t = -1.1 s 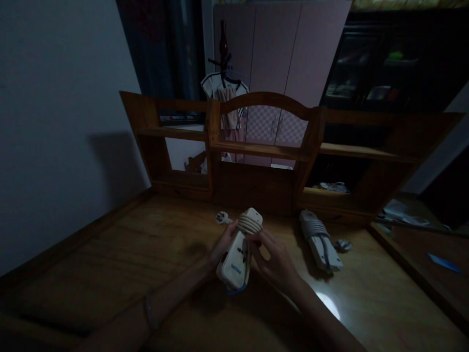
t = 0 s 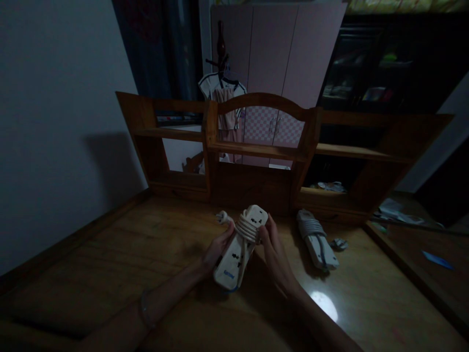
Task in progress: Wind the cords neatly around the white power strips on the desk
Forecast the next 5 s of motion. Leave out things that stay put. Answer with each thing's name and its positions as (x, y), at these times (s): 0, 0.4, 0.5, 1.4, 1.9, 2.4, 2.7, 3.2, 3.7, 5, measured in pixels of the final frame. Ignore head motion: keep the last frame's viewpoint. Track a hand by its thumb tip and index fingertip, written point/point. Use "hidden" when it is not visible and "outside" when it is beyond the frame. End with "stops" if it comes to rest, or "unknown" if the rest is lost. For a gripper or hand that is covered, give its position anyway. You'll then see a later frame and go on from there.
left hand: (236, 223)/(255, 237) (236, 225)/(256, 243) (236, 225)/(256, 244) (231, 220)/(254, 239) (233, 223)/(255, 242) (234, 222)/(254, 234) (233, 222)/(253, 234) (232, 221)/(255, 240) (235, 223)/(258, 247) (237, 225)/(259, 248)
right hand: (264, 229)/(262, 216) (263, 226)/(253, 221) (263, 227)/(254, 222) (263, 228)/(272, 213) (249, 240)/(250, 218) (252, 239)/(254, 222) (253, 239)/(254, 222) (270, 225)/(270, 212) (264, 227)/(256, 221) (260, 230)/(256, 221)

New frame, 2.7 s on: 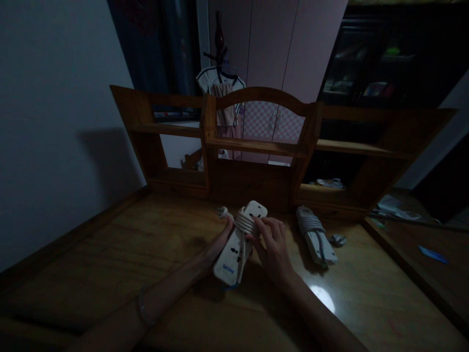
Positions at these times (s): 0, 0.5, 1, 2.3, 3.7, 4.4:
left hand: (232, 219)/(252, 231) (231, 217)/(254, 237) (234, 220)/(258, 243) (236, 222)/(259, 245) (240, 222)/(247, 214) (237, 220)/(246, 214)
right hand: (252, 236)/(253, 218) (269, 222)/(269, 209) (264, 224)/(256, 218) (260, 226)/(256, 218) (247, 239)/(247, 218) (249, 237)/(249, 215)

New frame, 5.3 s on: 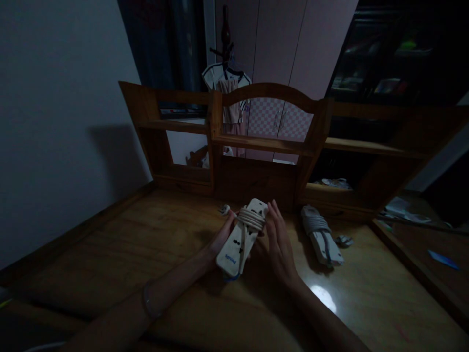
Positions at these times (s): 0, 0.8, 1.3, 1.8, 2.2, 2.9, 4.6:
white power strip with cream cord: (243, 239) (247, 247) (248, 246) (247, 245) (248, 245) (247, 245) (275, 231)
left hand: (234, 214)/(256, 224) (241, 217)/(266, 236) (240, 216)/(268, 237) (239, 216)/(265, 237) (239, 216)/(265, 236) (239, 217)/(263, 239) (285, 258)/(270, 205)
right hand: (270, 225)/(273, 206) (267, 228)/(257, 219) (264, 230)/(263, 217) unknown

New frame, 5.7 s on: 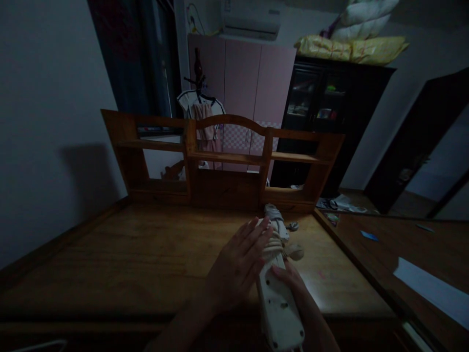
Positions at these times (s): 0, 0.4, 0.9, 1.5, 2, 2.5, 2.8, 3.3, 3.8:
white power strip with cream cord: (277, 286) (279, 290) (271, 281) (269, 280) (261, 286) (254, 284) (255, 283) (255, 279) (263, 257)
left hand: (263, 259)/(274, 231) (268, 266)/(276, 234) (249, 257)/(258, 258) (250, 260)/(261, 256) (261, 265)/(260, 256) (262, 266)/(257, 258) (264, 268)/(249, 252) (263, 265)/(244, 243) (274, 262)/(254, 238)
right hand: (272, 268)/(268, 258) (275, 271)/(268, 263) (271, 271)/(272, 253) (271, 270)/(272, 251) (261, 269)/(265, 250) (265, 268)/(259, 257) (272, 266)/(267, 266) (275, 269)/(272, 265) (266, 263)/(276, 244)

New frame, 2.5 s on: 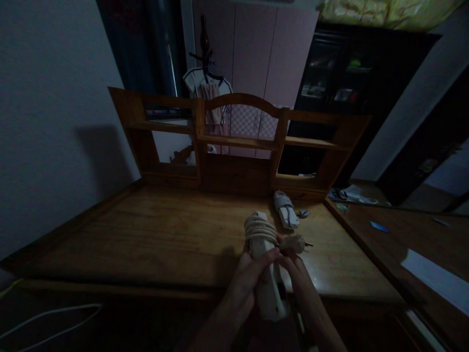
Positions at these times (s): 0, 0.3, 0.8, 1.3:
white power strip with cream cord: (267, 264) (267, 263) (267, 260) (276, 240)
left hand: (276, 248)/(269, 241) (278, 250)/(261, 234) (276, 248)/(256, 226) (287, 245)/(266, 222)
right hand: (279, 250)/(272, 240) (284, 249)/(279, 249) (287, 252)/(284, 248) (280, 246)/(288, 228)

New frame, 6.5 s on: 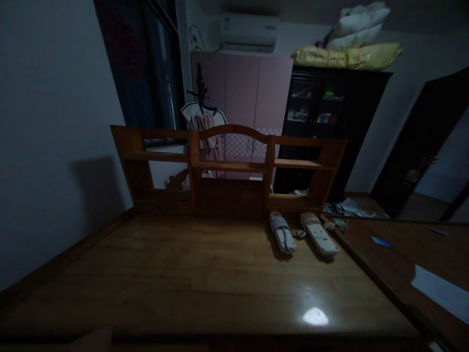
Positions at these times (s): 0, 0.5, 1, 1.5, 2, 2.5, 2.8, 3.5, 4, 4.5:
white power strip with grey cord: (282, 234) (282, 234) (282, 234) (282, 234) (276, 235) (239, 243) (238, 241) (234, 242) (231, 241) (234, 243)

